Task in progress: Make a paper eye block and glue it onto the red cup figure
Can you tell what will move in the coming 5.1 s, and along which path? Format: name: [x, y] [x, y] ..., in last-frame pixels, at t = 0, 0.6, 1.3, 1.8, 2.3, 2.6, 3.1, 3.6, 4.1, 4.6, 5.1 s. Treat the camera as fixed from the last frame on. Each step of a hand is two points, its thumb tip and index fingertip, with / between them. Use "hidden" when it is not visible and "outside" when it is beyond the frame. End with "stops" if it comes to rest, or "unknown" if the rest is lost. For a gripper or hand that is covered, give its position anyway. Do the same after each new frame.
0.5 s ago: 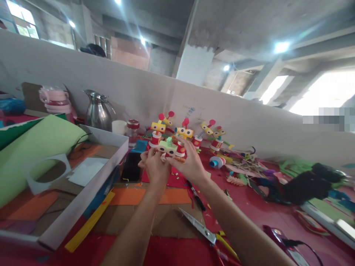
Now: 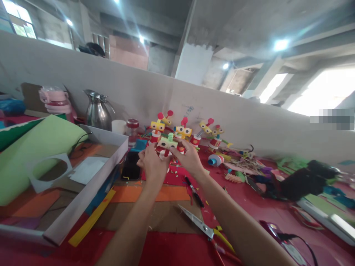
left hand: [169, 154]/[159, 144] [173, 149]/[163, 139] [171, 150]/[163, 139] [172, 150]/[162, 140] [173, 150]/[162, 141] [173, 150]/[161, 139] [175, 152]/[157, 137] [170, 153]/[162, 139] [174, 151]/[165, 138] [174, 151]/[165, 138] [176, 150]/[163, 135]
right hand: [171, 148]/[172, 140] [175, 137]/[172, 130] [174, 142]/[169, 135] [172, 142]/[167, 136] [172, 141]/[166, 136] [172, 141]/[166, 134] [178, 140]/[172, 131] [171, 146]/[169, 136] [174, 141]/[169, 135] [173, 141]/[169, 135] [176, 139]/[171, 131]

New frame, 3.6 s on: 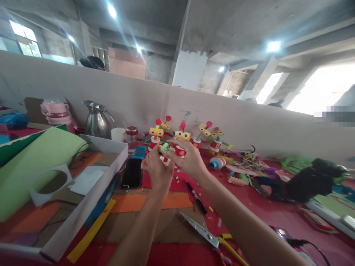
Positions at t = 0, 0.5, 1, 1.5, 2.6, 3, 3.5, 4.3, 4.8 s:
small green paper coil: [165, 146] [169, 145] [169, 144] [168, 141] [160, 150] [161, 148] [170, 142] [170, 142] [199, 149]
left hand: [168, 158]/[160, 145] [173, 157]/[163, 144] [173, 157]/[163, 143] [174, 155]/[161, 141] [172, 160]/[153, 142] [173, 159]/[156, 140] [173, 159]/[158, 138] [174, 155]/[162, 141] [179, 154]/[161, 138]
right hand: [169, 152]/[166, 142] [172, 147]/[167, 141] [171, 146]/[167, 140] [174, 144]/[168, 136] [180, 188]/[175, 187] [184, 185]/[180, 182] [169, 145]/[165, 140] [168, 140]/[170, 136] [201, 148]/[201, 145]

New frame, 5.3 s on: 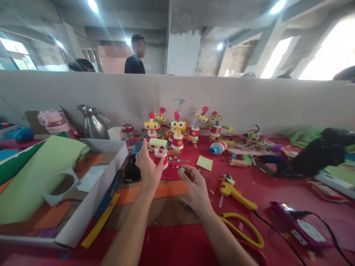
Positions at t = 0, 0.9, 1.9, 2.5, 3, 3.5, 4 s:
small green paper coil: [182, 170] [164, 187] [157, 205] [159, 202] [157, 206] hidden hidden
yellow paper strip: [101, 220] [101, 220] [106, 213] [124, 206] [101, 209] [94, 220] [94, 220]
left hand: [163, 157]/[146, 140] [143, 160]/[135, 152] [95, 229]/[98, 220] [118, 216]/[120, 217] [90, 236]/[93, 224] [125, 206]/[132, 199] [139, 192]/[140, 191]
right hand: [181, 171]/[181, 167] [165, 184]/[163, 182] [157, 203]/[155, 203] [159, 198]/[157, 200] [157, 205]/[154, 205] [156, 209]/[153, 210] [156, 209]/[155, 208]

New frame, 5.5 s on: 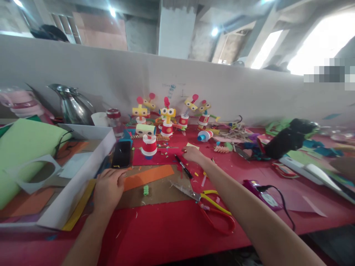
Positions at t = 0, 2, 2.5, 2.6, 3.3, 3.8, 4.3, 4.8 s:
orange paper strip: [148, 177] [139, 179] [133, 181] stops
scissors with yellow and red handles: [197, 198] hidden [207, 189] [205, 187] [196, 175] [194, 176] [192, 171] [190, 169]
left hand: [123, 174]/[127, 171] [113, 194]/[110, 187] [180, 176]/[179, 172] [185, 173]/[184, 167] [182, 162]/[183, 164] stops

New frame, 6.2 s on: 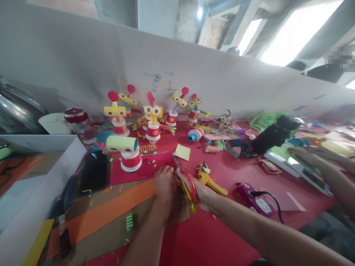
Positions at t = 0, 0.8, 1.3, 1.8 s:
scissors with yellow and red handles: [180, 172] [178, 172] [178, 170] [197, 168]
right hand: [176, 169]/[183, 182] [175, 168]/[180, 179] [174, 168]/[178, 177] [198, 169]/[199, 186]

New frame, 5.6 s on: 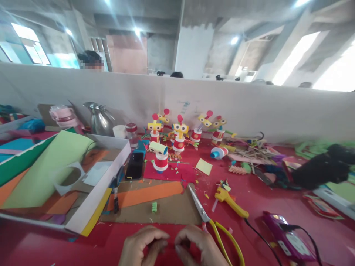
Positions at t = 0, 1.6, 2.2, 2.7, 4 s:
narrow red paper strip: [171, 245] [187, 130] [168, 128] [166, 129] [166, 136]
left hand: [165, 237]/[171, 241] [155, 167]/[138, 149] [164, 150]/[150, 137] [166, 150]/[152, 136] [166, 149]/[160, 142]
right hand: [181, 247]/[174, 249] [176, 136]/[176, 138] [161, 135]/[162, 138] [161, 136]/[162, 139] [170, 137]/[166, 127]

